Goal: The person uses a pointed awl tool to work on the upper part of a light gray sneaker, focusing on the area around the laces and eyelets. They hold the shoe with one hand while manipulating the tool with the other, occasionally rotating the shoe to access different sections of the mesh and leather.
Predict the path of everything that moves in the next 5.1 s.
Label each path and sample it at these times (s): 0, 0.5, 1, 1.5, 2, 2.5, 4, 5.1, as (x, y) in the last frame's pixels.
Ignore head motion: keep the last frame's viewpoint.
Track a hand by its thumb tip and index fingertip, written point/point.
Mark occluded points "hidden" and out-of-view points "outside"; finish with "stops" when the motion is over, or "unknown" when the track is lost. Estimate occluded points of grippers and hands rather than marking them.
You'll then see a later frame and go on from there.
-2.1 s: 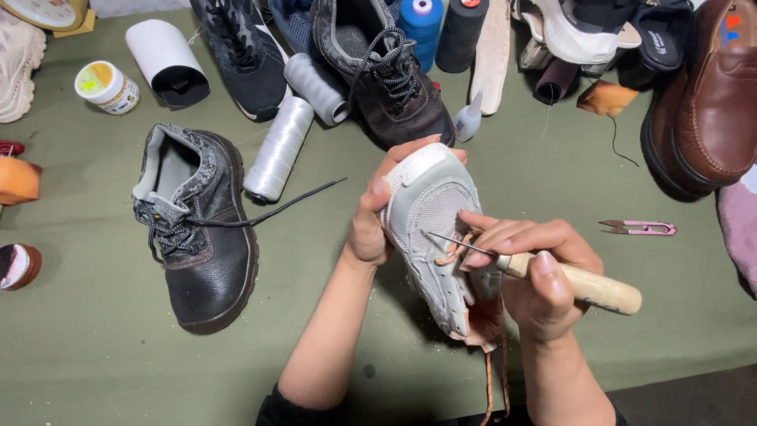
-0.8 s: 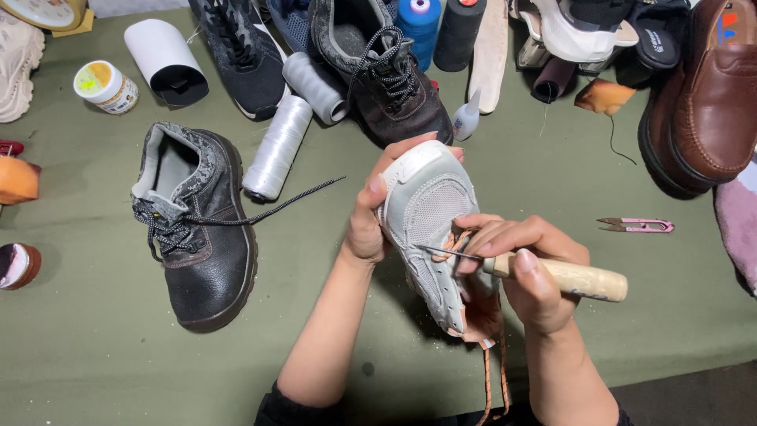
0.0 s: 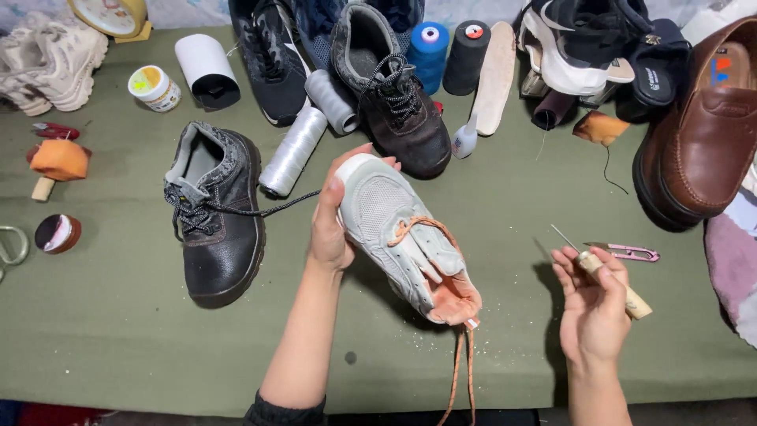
light gray sneaker with orange laces: (409, 240) (436, 222) (419, 215) (399, 195) (396, 188) (392, 190) (395, 193) (398, 198)
awl with wooden handle: (604, 277) (606, 255) (552, 245) (454, 223) (430, 210) (425, 212) (429, 213) (459, 215)
left hand: (340, 181)/(369, 150) (368, 201)/(377, 158) (350, 168)/(359, 158) (347, 144)/(365, 137) (348, 143)/(365, 136) (345, 143)/(361, 136) (348, 145)/(363, 137) (351, 148)/(371, 138)
right hand: (600, 271)/(593, 254) (620, 248)/(588, 244) (600, 225)/(526, 234) (440, 210)/(447, 207) (419, 195)/(423, 195) (415, 195)/(419, 196) (420, 196)/(422, 202) (451, 200)/(451, 190)

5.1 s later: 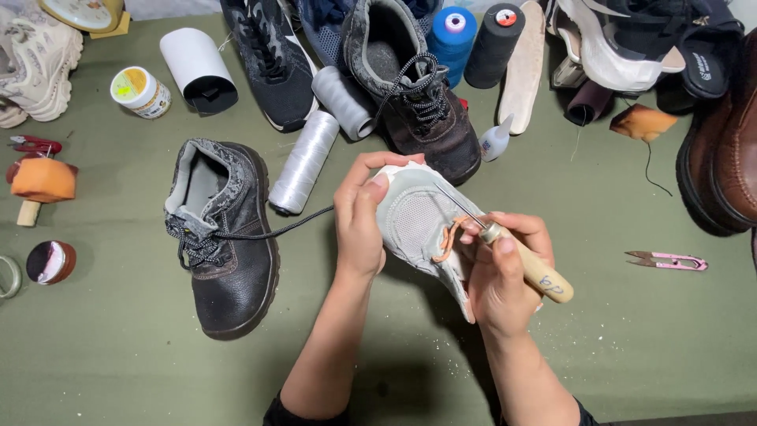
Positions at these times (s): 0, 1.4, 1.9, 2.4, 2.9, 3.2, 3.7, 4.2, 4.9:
light gray sneaker with orange laces: (440, 233) (460, 215) (469, 207) (473, 206) (476, 204) (471, 208) (466, 208) (473, 213) (495, 233)
awl with wooden handle: (511, 250) (531, 270) (523, 270) (524, 267) (498, 280) (485, 286) (460, 285) (450, 284) (486, 262)
left hand: (383, 177)/(405, 162) (400, 200)/(417, 188) (405, 198)/(419, 187) (406, 199)/(420, 188) (398, 199)/(415, 184) (395, 195)/(412, 182) (389, 191)/(405, 179) (386, 188)/(403, 177) (402, 199)/(417, 195)
right hand: (503, 234)/(498, 217) (520, 259)/(524, 250) (507, 251)/(510, 247) (516, 247)/(517, 248) (483, 256)/(488, 255) (467, 262)/(471, 263) (437, 259)/(447, 261) (426, 272)/(437, 260) (476, 257)/(488, 251)

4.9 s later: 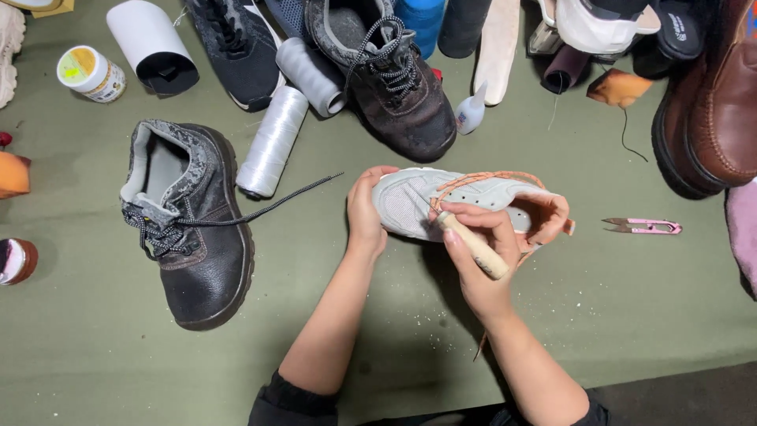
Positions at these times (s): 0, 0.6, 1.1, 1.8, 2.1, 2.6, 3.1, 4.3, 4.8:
awl with wooden handle: (461, 234) (445, 245) (442, 250) (440, 254) (449, 251) (440, 254) stops
right hand: (451, 230)/(463, 223) (426, 243)/(442, 228) (427, 246)/(437, 231) (425, 251)/(436, 237) (435, 245)/(448, 231) (426, 250)/(436, 239) stops

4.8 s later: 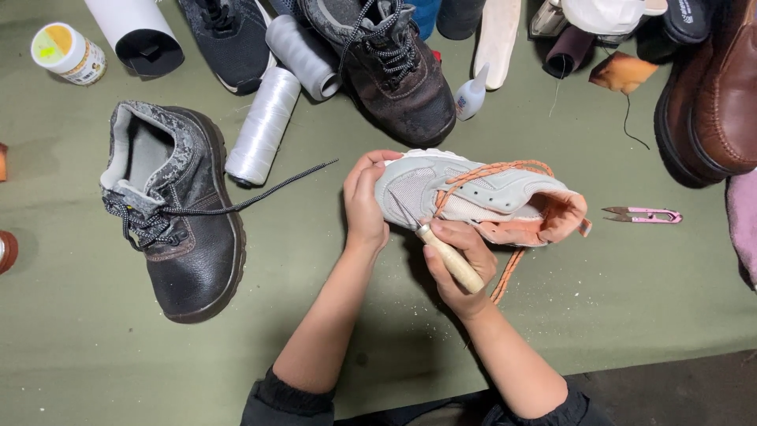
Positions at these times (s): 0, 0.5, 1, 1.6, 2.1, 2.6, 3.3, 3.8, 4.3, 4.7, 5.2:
right hand: (423, 244)/(433, 229) (427, 244)/(439, 227) (426, 246)/(435, 229) (430, 243)/(439, 225) (427, 245)/(437, 228) (423, 246)/(433, 229) (424, 250)/(434, 234) (428, 247)/(436, 231) (439, 240)/(447, 223) (442, 242)/(449, 226) (445, 239)/(446, 224)

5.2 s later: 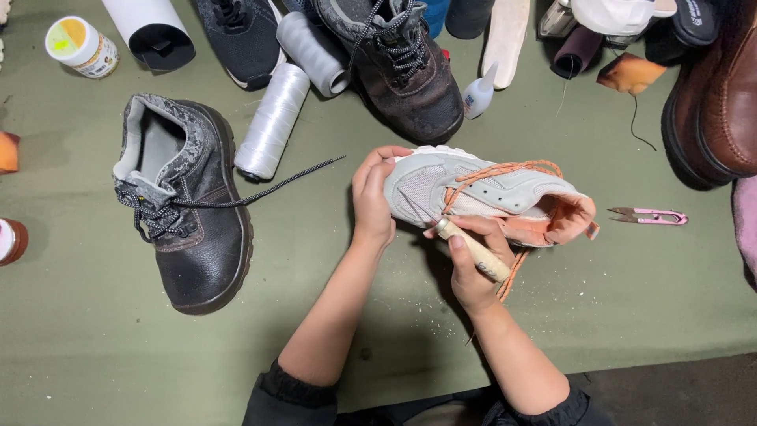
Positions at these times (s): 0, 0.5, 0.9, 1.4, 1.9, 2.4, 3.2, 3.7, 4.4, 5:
right hand: (451, 235)/(453, 220) (464, 233)/(471, 221) (458, 234)/(464, 220) (449, 234)/(454, 220) (453, 232)/(458, 218) (460, 229)/(464, 216) (462, 228)/(465, 214) (453, 228)/(452, 217) (454, 230)/(456, 217) (460, 226)/(467, 215)

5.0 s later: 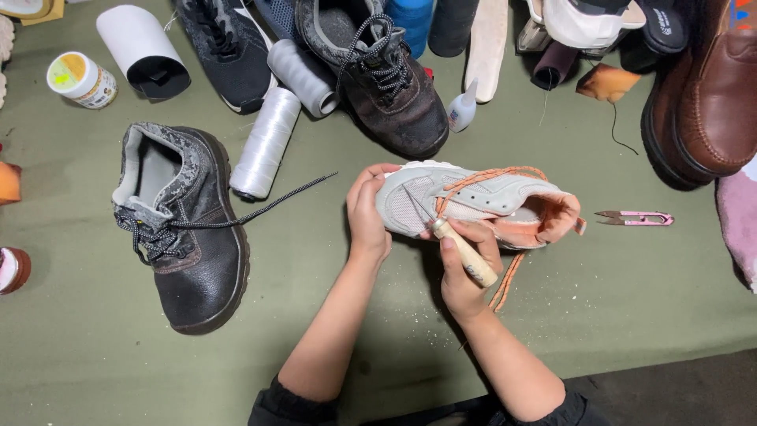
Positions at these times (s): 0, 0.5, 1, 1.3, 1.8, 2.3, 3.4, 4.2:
awl with wooden handle: (452, 239) (446, 246) (450, 243) (446, 247) (447, 246) (441, 255) (453, 245) (456, 253)
right hand: (449, 237)/(455, 225) (435, 242)/(447, 227) (440, 242)/(452, 229) (434, 243)/(445, 230) (436, 243)/(446, 232) (429, 253)/(438, 240) (444, 246)/(454, 232) (446, 249)/(456, 239)

